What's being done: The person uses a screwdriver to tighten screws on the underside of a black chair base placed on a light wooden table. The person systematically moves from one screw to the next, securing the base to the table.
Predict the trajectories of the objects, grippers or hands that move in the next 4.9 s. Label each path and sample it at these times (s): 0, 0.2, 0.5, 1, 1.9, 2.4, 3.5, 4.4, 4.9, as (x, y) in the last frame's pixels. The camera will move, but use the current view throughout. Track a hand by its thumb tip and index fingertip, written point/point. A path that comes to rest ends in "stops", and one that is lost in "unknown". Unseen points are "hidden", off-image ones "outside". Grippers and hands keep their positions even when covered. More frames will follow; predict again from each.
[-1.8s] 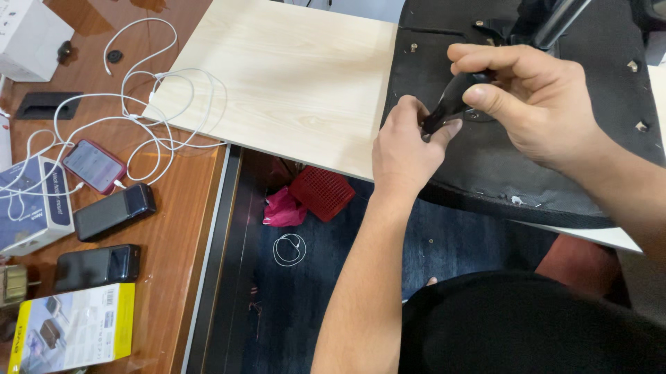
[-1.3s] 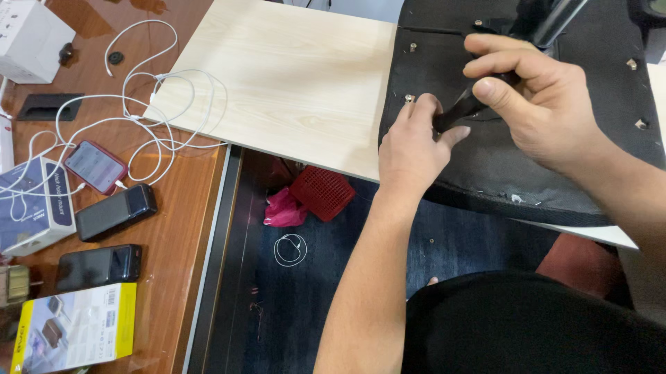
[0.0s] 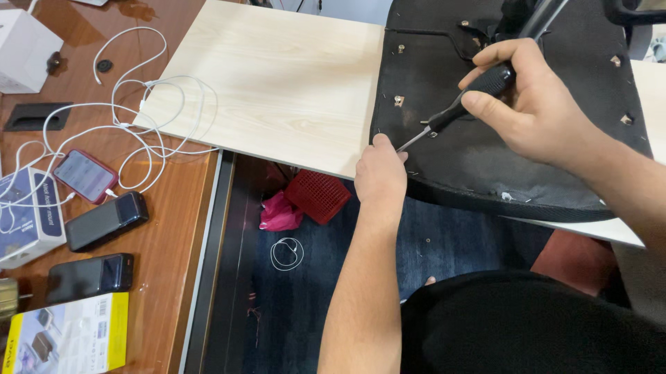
black-handled screwdriver: (450, 114) (456, 114) (478, 117) (483, 129) (477, 121) (466, 119) (451, 121) (430, 109) (427, 108)
left hand: (402, 152)/(385, 152) (406, 150)/(383, 155) (403, 153)/(382, 145) (405, 147)/(385, 157) (403, 160)/(392, 156) (402, 158)/(392, 156) (402, 158)/(401, 148) (399, 157)/(397, 154) (397, 156)/(397, 151)
right hand: (472, 101)/(481, 63) (483, 93)/(492, 67) (529, 81)/(534, 68) (536, 102)/(535, 96) (518, 97)/(537, 75) (499, 95)/(518, 73) (481, 106)/(510, 66) (468, 82)/(464, 45) (456, 71)/(453, 46)

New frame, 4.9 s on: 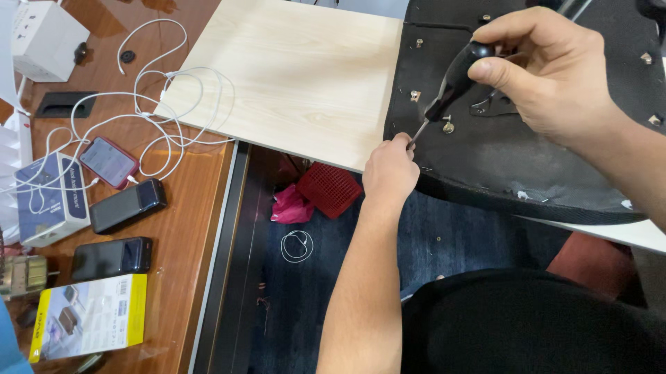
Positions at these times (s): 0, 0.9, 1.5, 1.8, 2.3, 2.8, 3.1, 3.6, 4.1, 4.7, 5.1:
black-handled screwdriver: (443, 101) (437, 100) (443, 98) (442, 101) (442, 100) (448, 86) (448, 89) (459, 84) (460, 84) (449, 97) (449, 99)
right hand: (474, 62)/(472, 36) (466, 62)/(469, 37) (486, 69)/(482, 36) (475, 70)/(475, 41) (487, 73)/(478, 39) (497, 42)/(483, 20) (504, 45)/(490, 23) (504, 37)/(502, 12) (505, 38)/(502, 22) (491, 63)/(486, 33) (491, 69)/(481, 40)

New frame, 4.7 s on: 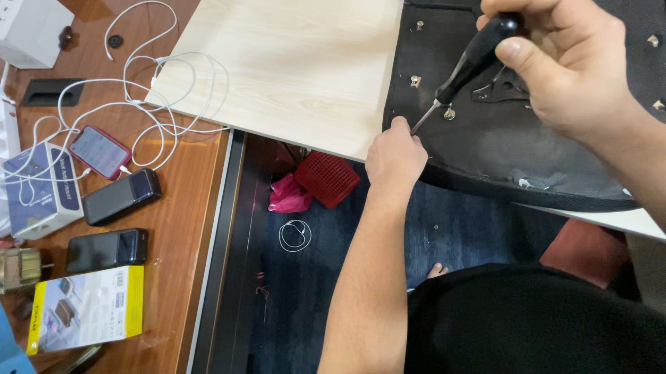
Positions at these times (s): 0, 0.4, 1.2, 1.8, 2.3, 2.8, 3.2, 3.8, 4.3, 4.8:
black-handled screwdriver: (454, 84) (454, 86) (446, 96) (447, 90) (454, 94) (466, 98) (471, 101) (508, 103) (517, 124) (510, 138)
right hand: (500, 47)/(495, 15) (499, 54)/(490, 23) (477, 76)/(472, 42) (492, 67)/(479, 28) (498, 79)/(490, 39) (513, 73)/(504, 43) (503, 95)/(496, 59) (578, 73)/(591, 51) (581, 97)/(579, 83) (569, 113)/(567, 108)

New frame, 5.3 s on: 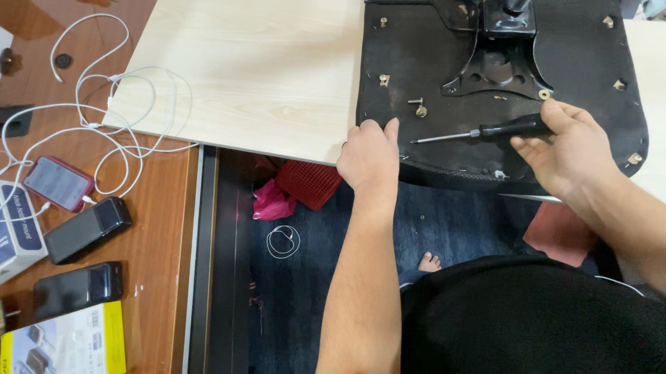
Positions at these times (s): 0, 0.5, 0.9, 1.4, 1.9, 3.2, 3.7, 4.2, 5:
black-handled screwdriver: (495, 131) (487, 129) (487, 124) (470, 118) (462, 117) (634, 224) hidden hidden (646, 254)
left hand: (396, 123)/(374, 138) (383, 140)/(378, 131) (389, 128)/(381, 143) (386, 137)/(377, 121) (405, 125)/(382, 131) (425, 114)/(417, 107) (539, 325)/(554, 315) outside/(562, 349) (572, 220)/(563, 188)
right hand: (552, 103)/(547, 104) (543, 99)/(537, 102) (545, 91)/(537, 99) (524, 96)/(512, 103) (499, 122)/(497, 124) (624, 238)/(577, 240) outside/(616, 284) outside/(641, 281) (658, 281)/(611, 244)

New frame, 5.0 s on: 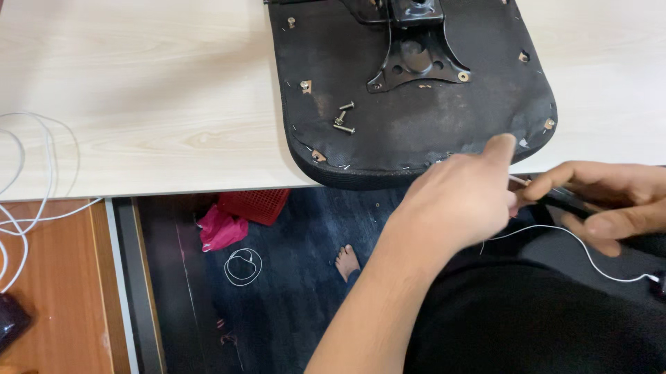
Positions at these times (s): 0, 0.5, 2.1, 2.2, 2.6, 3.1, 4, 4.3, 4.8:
black-handled screwdriver: (570, 203) (533, 129) hidden (620, 70) (586, 72) (570, 75) (615, 93) (615, 92) (632, 88)
left hand: (514, 200)/(497, 168) (492, 142)/(473, 152) (462, 165)/(455, 117) (456, 163)/(453, 120) (429, 148)/(431, 113) (459, 143)/(462, 107) (521, 127)/(524, 122) stops
right hand: (586, 226)/(541, 199) (597, 130)/(565, 111) unknown

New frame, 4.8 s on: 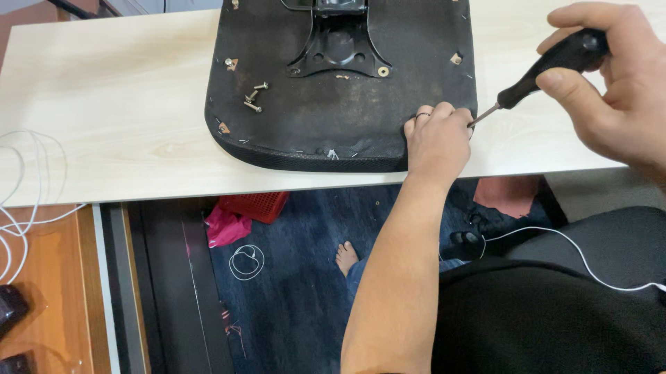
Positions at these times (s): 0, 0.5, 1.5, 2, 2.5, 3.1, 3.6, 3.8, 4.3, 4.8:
black-handled screwdriver: (521, 88) (527, 86) (510, 101) (513, 100) (507, 104) (509, 103) (510, 107) (516, 103) (508, 109) (505, 109)
right hand: (544, 78)/(560, 23) (549, 62)/(577, 29) (531, 103)/(538, 80) (528, 91)/(547, 66) (514, 108)/(521, 76) (528, 104)/(539, 75) (525, 112)/(536, 87) (532, 100)/(552, 79) (517, 111)/(527, 98) (513, 112)/(515, 81)

